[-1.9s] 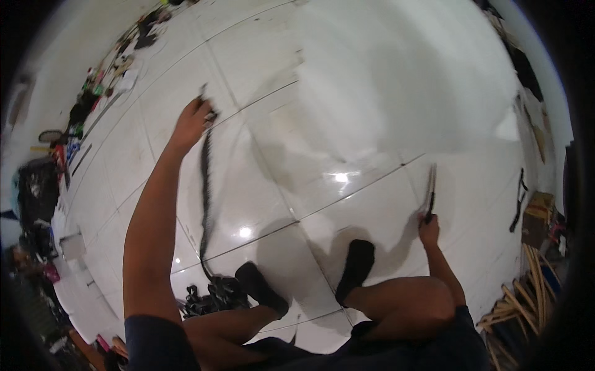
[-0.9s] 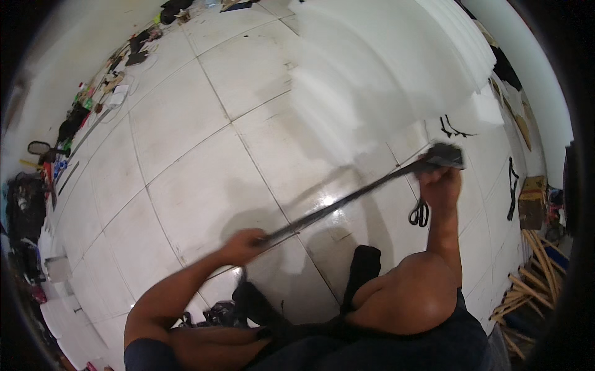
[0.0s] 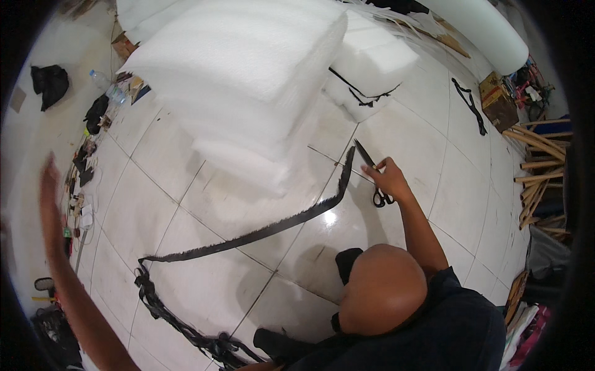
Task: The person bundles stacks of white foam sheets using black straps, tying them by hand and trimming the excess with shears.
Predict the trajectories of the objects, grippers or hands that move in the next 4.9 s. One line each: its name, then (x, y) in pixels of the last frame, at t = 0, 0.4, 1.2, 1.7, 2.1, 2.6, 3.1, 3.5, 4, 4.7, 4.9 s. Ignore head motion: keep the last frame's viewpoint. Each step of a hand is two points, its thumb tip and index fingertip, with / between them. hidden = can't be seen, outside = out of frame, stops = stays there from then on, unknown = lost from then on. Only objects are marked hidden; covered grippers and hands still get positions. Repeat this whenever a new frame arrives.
long black fabric strap: (223, 247) (223, 247) (223, 247) (223, 247) (223, 247) (223, 247) (223, 247) (223, 247) (297, 250) (297, 266) (242, 352)
stack of white foam sheets: (246, 88) (253, 81) (206, 101) (231, 122) (244, 140) (230, 139) (150, 221) (186, 296) (190, 298) (196, 293) (203, 279)
left hand: (55, 175)/(53, 160) (227, 12)/outside (122, 66)/(126, 69) (141, 177)/(146, 175) (168, 194)/(172, 192) (145, 185)/(149, 181) (42, 241)/(46, 215) (143, 368)/(104, 318) (185, 349)/(140, 309) (198, 336)/(155, 298) (206, 326)/(158, 283)
right hand: (366, 167)/(380, 172) (309, 144)/(302, 165) (315, 124)/(283, 129) (314, 124)/(321, 105) (319, 164)/(328, 135) (304, 147)/(310, 128) (249, 306)/(262, 290) (303, 334)/(299, 330) (308, 253)/(309, 240) (363, 207)/(372, 198) (368, 230)/(380, 218)

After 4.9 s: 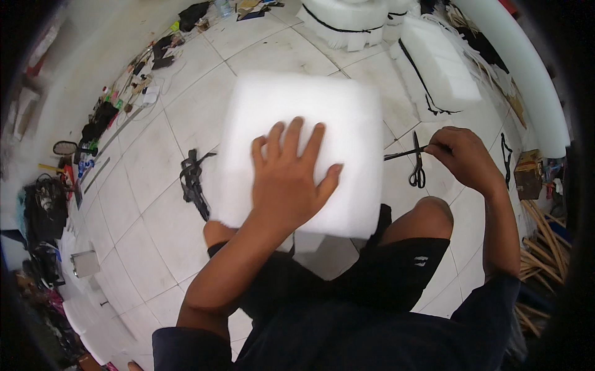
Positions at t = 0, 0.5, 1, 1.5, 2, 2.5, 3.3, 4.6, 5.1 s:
long black fabric strap: (398, 155) (163, 190) (220, 174) (186, 184) (166, 167) (239, 103) (304, 128) (253, 216) (237, 169)
stack of white foam sheets: (302, 158) (270, 156) (297, 149) (296, 150) (284, 153) (300, 168) (319, 180) (300, 136) (328, 156)
left hand: (333, 168)/(319, 127) (294, 148)/(279, 103) (248, 185)/(244, 171) (180, 183)/(179, 190) (162, 97)/(171, 103) (281, 131)/(257, 111) (307, 158)/(303, 151) (199, 173)/(206, 163) (263, 180)/(270, 174)
right hand: (434, 150)/(439, 150) (355, 161)/(351, 153) (368, 170)/(363, 160) (348, 169)/(342, 158) (336, 162)/(333, 154) (311, 144)/(308, 136) (323, 152)/(325, 143) (391, 142)/(387, 143) (307, 155)/(317, 115)

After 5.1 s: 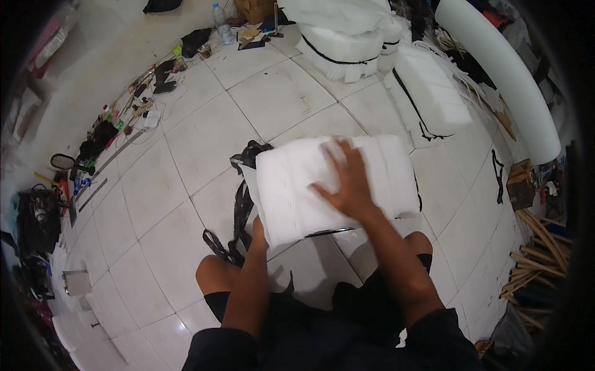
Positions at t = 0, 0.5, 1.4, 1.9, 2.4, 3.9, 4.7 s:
long black fabric strap: (244, 197) (253, 191) (291, 81) (274, 136) (283, 138) (271, 216) (255, 176)
stack of white foam sheets: (335, 185) (344, 183) (368, 141) (340, 177) (344, 177) (344, 190) (328, 204)
left hand: (268, 209)/(275, 203) (276, 203)/(282, 199) (357, 123)/(337, 128) (336, 176)/(323, 180) (345, 182)/(337, 181) (327, 186)/(324, 191) (314, 210)/(308, 208)
right hand: (317, 185)/(328, 146) (265, 204)/(268, 171) (381, 270)/(390, 254) (388, 152)/(393, 142) (398, 163)/(393, 146) (331, 201)/(342, 194) (347, 208)/(352, 204)

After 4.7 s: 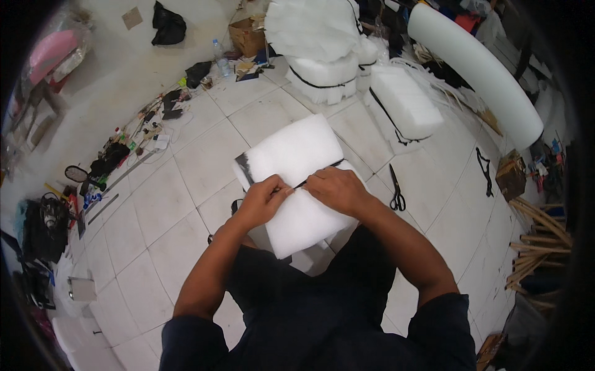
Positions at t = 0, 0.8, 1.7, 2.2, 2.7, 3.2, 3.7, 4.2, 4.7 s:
black shears: (396, 189) (396, 189) (396, 189) (396, 189) (396, 189) (396, 189) (393, 191) (395, 208) (365, 169)
long black fabric strap: (244, 170) (246, 200) (244, 190) (250, 187) (254, 184) (257, 180) (302, 241) (284, 170) (291, 179)
stack of white foam sheets: (299, 187) (305, 216) (317, 203) (319, 206) (322, 205) (323, 202) (319, 160) (342, 155) (331, 156)
left hand: (289, 192)/(285, 193) (289, 229)/(295, 230) (278, 209)/(276, 210) (287, 211)/(283, 212) (291, 209)/(286, 211) (271, 197)/(267, 199) (250, 118)/(250, 127) (300, 139)/(298, 133) (297, 121)/(287, 117)
right hand: (314, 189)/(318, 186) (300, 234)/(303, 227) (291, 215)/(283, 205) (295, 215)/(298, 210) (304, 216)/(308, 213) (311, 198)/(314, 191) (390, 203)/(392, 203) (395, 213)/(393, 214) (382, 203)/(400, 185)

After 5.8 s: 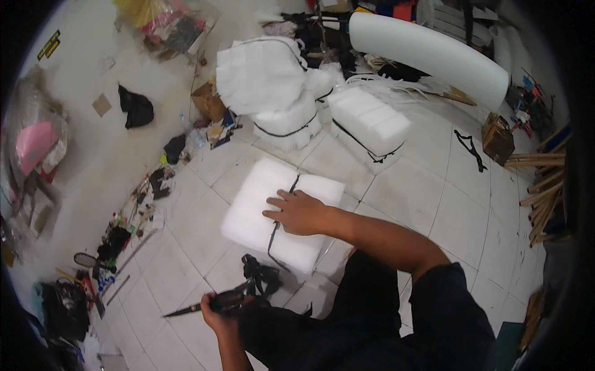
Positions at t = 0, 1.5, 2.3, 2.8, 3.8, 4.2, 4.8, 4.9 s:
black shears: (200, 306) (203, 344) hidden hidden (274, 260) (141, 295) (59, 305) (57, 269)
long black fabric strap: (256, 276) (258, 286) (257, 291) (244, 281) (213, 303) (109, 332) (51, 332) (51, 313)
stack of white foam sheets: (282, 213) (388, 48) (378, 92) (357, 86) stops
left hand: (204, 296)/(214, 296) (206, 334)/(215, 328) (208, 348)/(222, 341) (259, 285)/(261, 288) (255, 296)/(252, 290) (124, 360)/(124, 346) unknown
right hand: (280, 226)/(271, 217) (458, 49)/(452, 53) (404, 114)/(404, 118) (283, 289)/(276, 280) (274, 306)/(275, 293) (136, 362)/(140, 334) unknown

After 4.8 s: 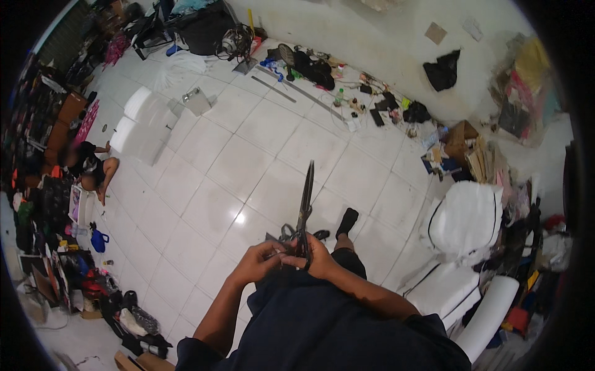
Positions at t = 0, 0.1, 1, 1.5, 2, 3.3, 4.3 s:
black shears: (304, 216) (321, 186) (306, 75) (275, 41) (241, 39) (149, 72) (168, 71)
long black fabric strap: (290, 237) (299, 225) (225, 172) (139, 102) (204, 108) (154, 85) (163, 113)
left hand: (283, 257)/(281, 252) (297, 235)/(293, 229) (100, 245)/(97, 243) (30, 170)/(23, 175) (128, 232)/(132, 239) (156, 91)/(157, 93) (160, 152)/(160, 156)
right hand: (288, 257)/(296, 245) (306, 220)/(313, 213) (310, 94)/(315, 90) (272, 60)/(275, 57) (241, 46)/(244, 44) (153, 74)/(157, 73) (173, 75)/(175, 72)

